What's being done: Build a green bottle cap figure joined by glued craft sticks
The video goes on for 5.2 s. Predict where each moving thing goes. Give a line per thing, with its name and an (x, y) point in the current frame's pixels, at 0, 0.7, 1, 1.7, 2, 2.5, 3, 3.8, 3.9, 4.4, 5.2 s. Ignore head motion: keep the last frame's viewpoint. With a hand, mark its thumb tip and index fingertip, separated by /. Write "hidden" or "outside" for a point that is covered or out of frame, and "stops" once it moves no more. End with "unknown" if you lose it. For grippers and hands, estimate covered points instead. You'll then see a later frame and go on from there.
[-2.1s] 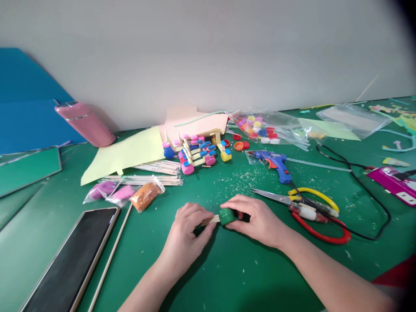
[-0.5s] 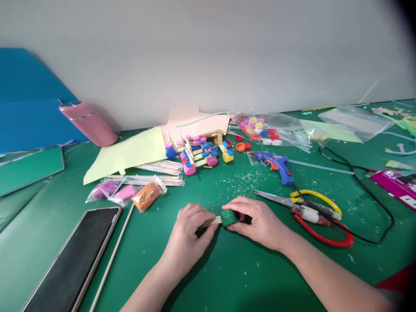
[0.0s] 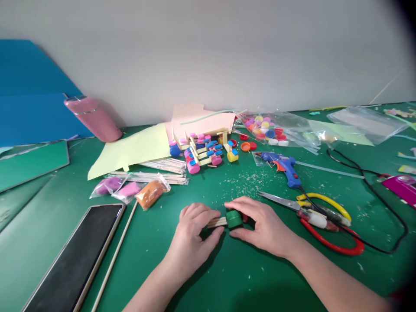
left hand: (220, 225)/(222, 219) (217, 224)/(220, 224) (218, 223)/(220, 225) (205, 214)/(208, 204) (169, 197)/(177, 195) (164, 196)/(169, 214) (209, 222)/(207, 204) (216, 222)/(219, 222) (217, 223)/(219, 223) (217, 223)/(218, 225) (185, 202)/(190, 201)
right hand: (232, 233)/(223, 207) (237, 229)/(226, 214) (236, 230)/(226, 216) (241, 223)/(232, 197) (266, 190)/(260, 206) (272, 194)/(279, 215) (244, 214)/(241, 200) (229, 229)/(226, 212) (228, 229)/(225, 212) (229, 229)/(226, 214) (255, 198)/(248, 203)

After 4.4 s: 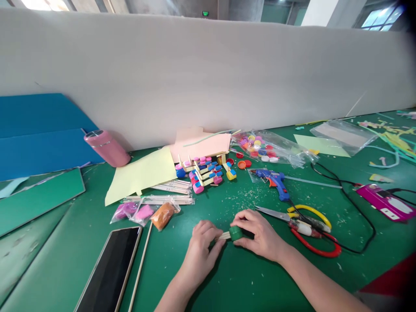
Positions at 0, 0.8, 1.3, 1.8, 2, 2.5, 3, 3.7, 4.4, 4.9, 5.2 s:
left hand: (224, 238)/(225, 239) (198, 222)/(200, 221) (185, 219)/(184, 237) (189, 220)/(190, 236) (188, 220)/(190, 235) (185, 223)/(190, 223) (186, 222)/(189, 223) (217, 249)/(215, 231) (213, 246)/(216, 233) (181, 238)/(180, 232) (144, 250)/(141, 258)
right hand: (234, 243)/(231, 229) (254, 215)/(249, 219) (263, 214)/(272, 231) (260, 215)/(268, 232) (258, 220)/(263, 236) (253, 219)/(252, 225) (256, 212)/(255, 216) (240, 239)/(232, 226) (238, 238)/(231, 227) (242, 236)/(236, 214) (246, 227)/(241, 213)

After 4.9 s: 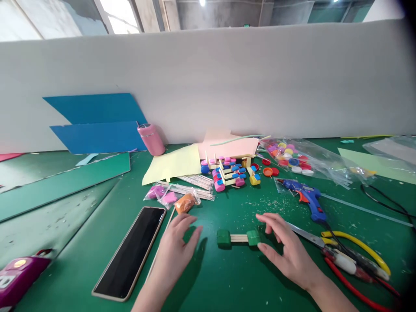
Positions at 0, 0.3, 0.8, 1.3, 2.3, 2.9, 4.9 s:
long wooden stick: (161, 244) (158, 242) (149, 250) (208, 229) (214, 234) (214, 232) hidden
left hand: (199, 227)/(198, 221) (166, 228)/(163, 234) (158, 232)/(155, 247) (218, 228)/(222, 227) (226, 235)/(232, 229) (225, 232)/(232, 227) unknown
right hand: (261, 243)/(256, 219) (267, 234)/(263, 218) (271, 233)/(265, 217) (275, 225)/(266, 214) (264, 236)/(259, 235) (260, 243)/(256, 229) (279, 228)/(270, 223)

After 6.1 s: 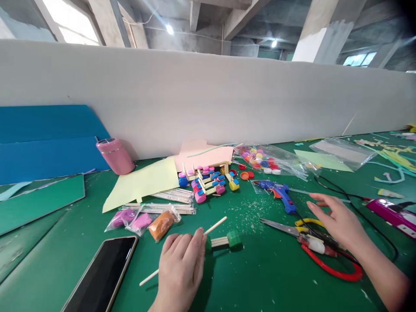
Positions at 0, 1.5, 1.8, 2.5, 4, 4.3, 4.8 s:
long wooden stick: (185, 250) (176, 248) (173, 248) stops
scissors with red and yellow handles: (312, 240) (312, 240) (307, 235) (298, 225) (278, 232) (259, 235) (249, 242)
left hand: (203, 239)/(206, 230) (192, 232)/(196, 230) (191, 232)/(193, 230) (192, 231)/(194, 230) (190, 229)/(193, 231) (190, 229)/(192, 226) (190, 234)/(192, 230)

